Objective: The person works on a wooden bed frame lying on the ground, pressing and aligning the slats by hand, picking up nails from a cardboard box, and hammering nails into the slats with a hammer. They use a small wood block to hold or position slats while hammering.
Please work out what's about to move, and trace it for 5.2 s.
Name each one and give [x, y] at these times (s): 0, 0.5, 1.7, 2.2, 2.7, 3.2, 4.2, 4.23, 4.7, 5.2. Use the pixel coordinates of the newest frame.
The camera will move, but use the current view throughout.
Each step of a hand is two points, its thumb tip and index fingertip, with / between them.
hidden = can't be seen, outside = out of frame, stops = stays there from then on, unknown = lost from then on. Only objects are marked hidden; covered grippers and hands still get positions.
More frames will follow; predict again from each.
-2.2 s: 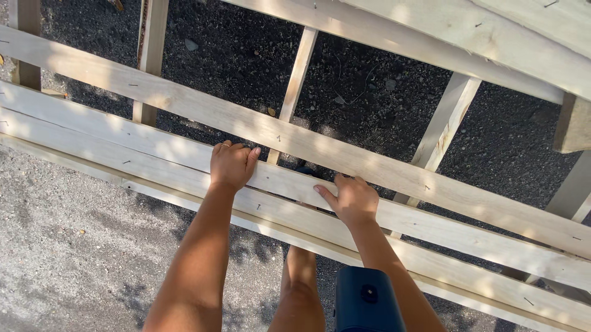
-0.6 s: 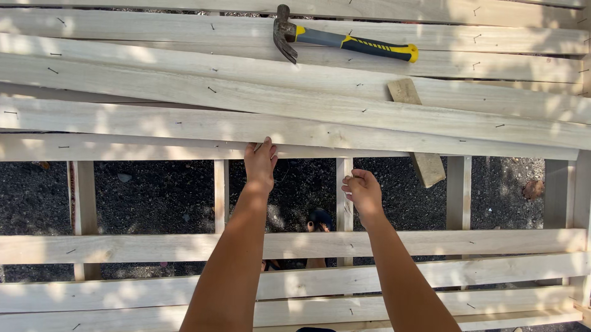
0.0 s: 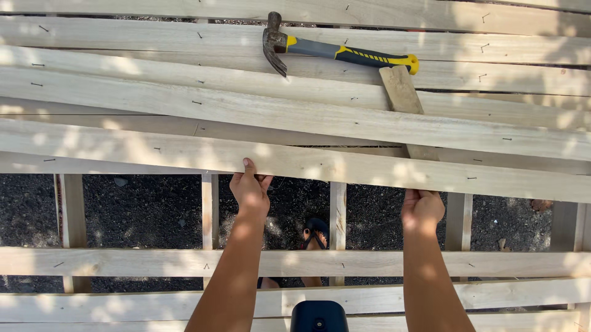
long pale wooden slat: [300, 163] [290, 146] [271, 215] [267, 213] [273, 210] [276, 221] [277, 227] stops
left hand: [245, 154]/[253, 156] [256, 147]/[261, 146] [291, 216]/[295, 213] [293, 215]/[297, 215] [279, 220]/[284, 244] [217, 206]/[206, 201] [191, 208]/[179, 212] [191, 208]/[180, 211] [198, 199]/[186, 193] [266, 165]/[269, 173]
right hand: [427, 177]/[426, 168] [436, 165]/[435, 158] [337, 222]/[333, 193] [339, 226]/[335, 197] [336, 226]/[330, 197] [347, 226]/[371, 198] [365, 216]/[373, 219] [365, 216]/[373, 219] [351, 196]/[355, 185] [307, 138]/[314, 100]

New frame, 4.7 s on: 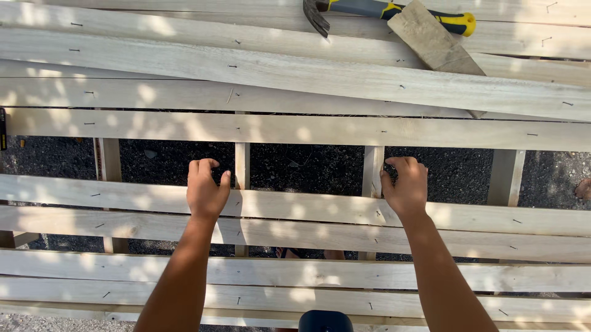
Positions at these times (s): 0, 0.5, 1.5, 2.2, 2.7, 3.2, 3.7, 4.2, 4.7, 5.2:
small wood block: [438, 48] [438, 48] [438, 48] [438, 48] [438, 48] [438, 48] [438, 48] [438, 48] [435, 69] outside
long pale wooden slat: [314, 78] [314, 78] [281, 150] [296, 173] [289, 172] [288, 174] [306, 177] [313, 181] [304, 180] [304, 180]
long pale wooden slat: [314, 48] [314, 48] [314, 48] [314, 48] [314, 48] [314, 48] [314, 48] [314, 48] [314, 48] [304, 57]
left hand: [227, 171]/[216, 164] [296, 139]/[298, 147] [239, 154]/[241, 150] [258, 174]/[258, 169] [247, 169]/[246, 169] [240, 171]/[249, 189] [279, 172]/[271, 163] [316, 162]/[295, 135] [306, 116]/[256, 96] [304, 117]/[257, 98]
right hand: [383, 173]/[388, 162] [341, 109]/[353, 67] [364, 170]/[360, 134] [365, 194]/[361, 161] [353, 196]/[350, 160] [342, 192]/[337, 155] [372, 115]/[380, 104] [362, 173]/[359, 160] [434, 98]/[460, 55] [352, 92]/[366, 50]

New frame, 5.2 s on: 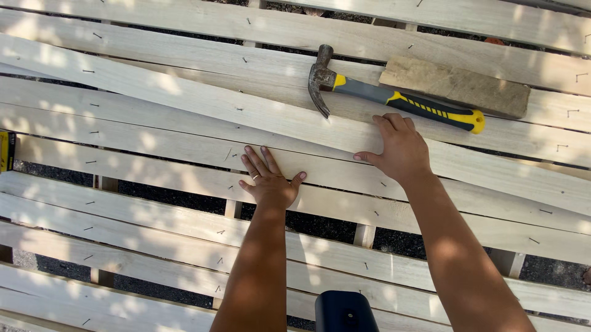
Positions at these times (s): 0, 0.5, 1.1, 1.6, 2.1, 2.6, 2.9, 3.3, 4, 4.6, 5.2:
cardboard box of nails: [6, 151] [6, 151] [6, 151] [6, 151] [6, 151] outside outside [78, 74] [114, 83] stops
long pale wooden slat: [295, 247] [295, 247] [295, 247] hidden hidden hidden hidden hidden hidden [107, 220] [135, 231]
long pale wooden slat: [309, 125] [305, 124] [269, 177] [263, 234] [267, 231] [235, 225] [235, 225] [235, 225] [228, 214] [197, 143] [197, 143]
left hand: [306, 173]/[261, 147] [310, 169]/[268, 142] [211, 145]/[221, 148] [186, 232]/[198, 222] [176, 219]/[182, 240] [23, 162]/outside [9, 150]/[6, 151] [105, 100]/[102, 95] [121, 199]/[130, 197] [123, 171]/[120, 161] [128, 189]/[131, 185]
right hand: [357, 160]/[377, 120] [380, 167]/[383, 131] [368, 237]/[368, 203] [363, 251]/[358, 215] [328, 258]/[342, 217] [170, 214]/[174, 157] [175, 215]/[182, 158] [179, 215]/[187, 158] [183, 227]/[179, 196] [183, 204]/[188, 179] [194, 218]/[205, 209]

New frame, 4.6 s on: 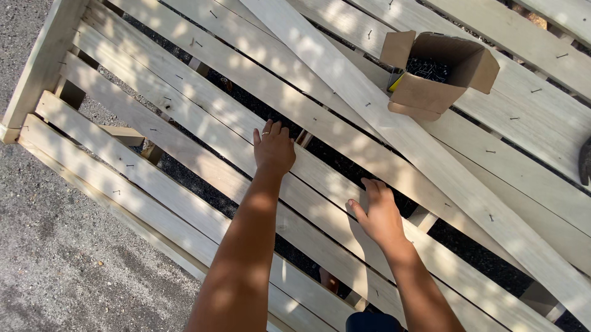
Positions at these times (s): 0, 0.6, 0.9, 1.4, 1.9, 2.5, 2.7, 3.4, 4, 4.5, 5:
long pale wooden slat: [365, 208] [366, 226] [383, 242] [408, 259] stops
long pale wooden slat: [425, 154] [425, 154] [425, 154] [429, 173] [414, 191] [395, 225] [387, 224] [383, 222] [377, 225] [382, 221] [385, 225]
left hand: [291, 139]/[289, 127] [277, 154]/[276, 151] [283, 155]/[277, 143] [372, 151]/[365, 146] [345, 134]/[348, 139] [280, 156]/[287, 158] [280, 155]/[281, 166] [263, 142]/[268, 149] [258, 146]/[264, 154] [270, 142]/[272, 162] [263, 147]/[247, 146]
right hand: [349, 200]/[363, 177] [339, 213]/[349, 209] [335, 221]/[342, 203] [426, 210]/[457, 176] [443, 250]/[463, 221] [397, 250]/[409, 214] [386, 244]/[398, 206] [383, 251]/[397, 203] [373, 243]/[382, 205] [381, 233]/[392, 197] [374, 239]/[383, 198]

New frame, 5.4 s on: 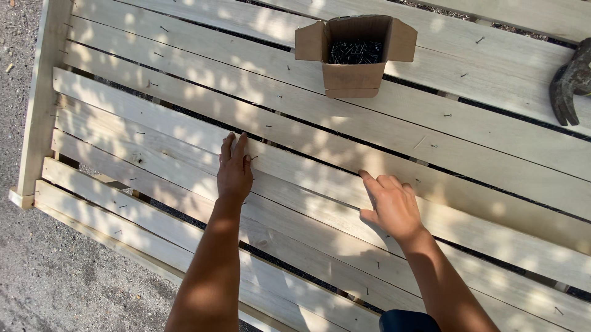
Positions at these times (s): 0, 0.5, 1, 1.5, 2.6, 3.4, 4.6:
claw hammer with yellow and grey handle: [574, 83] [574, 83] [574, 83] [574, 83] [574, 83] [574, 83] outside
long pale wooden slat: [369, 197] [369, 210] [377, 210] [458, 243] [448, 241] [451, 234] [451, 234]
left hand: [247, 157]/[245, 134] [251, 157]/[251, 135] [248, 159]/[247, 138] [368, 205]/[373, 192] [419, 257]/[432, 221] [432, 280]/[414, 251] [470, 193]/[450, 159]
right hand: [364, 214]/[360, 173] [364, 224]/[361, 182] [358, 220]/[364, 189] [481, 272]/[513, 255] [568, 321]/[588, 287] [517, 321]/[550, 305] outside

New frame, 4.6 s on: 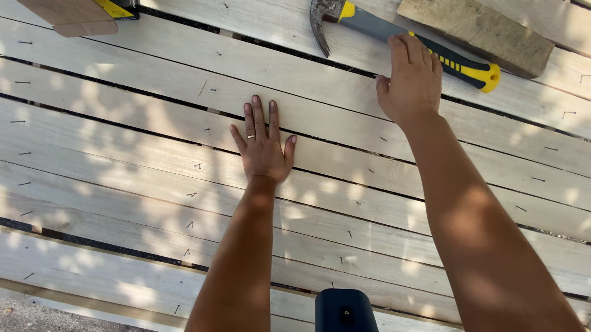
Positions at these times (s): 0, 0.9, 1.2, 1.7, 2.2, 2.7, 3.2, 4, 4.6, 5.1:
claw hammer with yellow and grey handle: [406, 39] [355, 178] [300, 265] [292, 220] [288, 231] stops
long pale wooden slat: [286, 307] [286, 307] [286, 307] [258, 269] [279, 269] [268, 289] [268, 282] [289, 267] stops
left hand: [294, 134]/[272, 102] [301, 128]/[283, 94] [272, 143]/[273, 114] [159, 244]/[157, 229] [182, 239]/[173, 243] [169, 244]/[162, 253] [168, 242]/[160, 250] [185, 236]/[180, 236] stops
right hand: [381, 79]/[390, 39] [350, 159]/[357, 168] [302, 238]/[306, 236] [291, 200]/[304, 186] [268, 263]/[273, 267] [263, 272]/[267, 283] [262, 268]/[268, 276] [267, 256]/[271, 257] [233, 247]/[239, 259] [227, 249]/[233, 257]

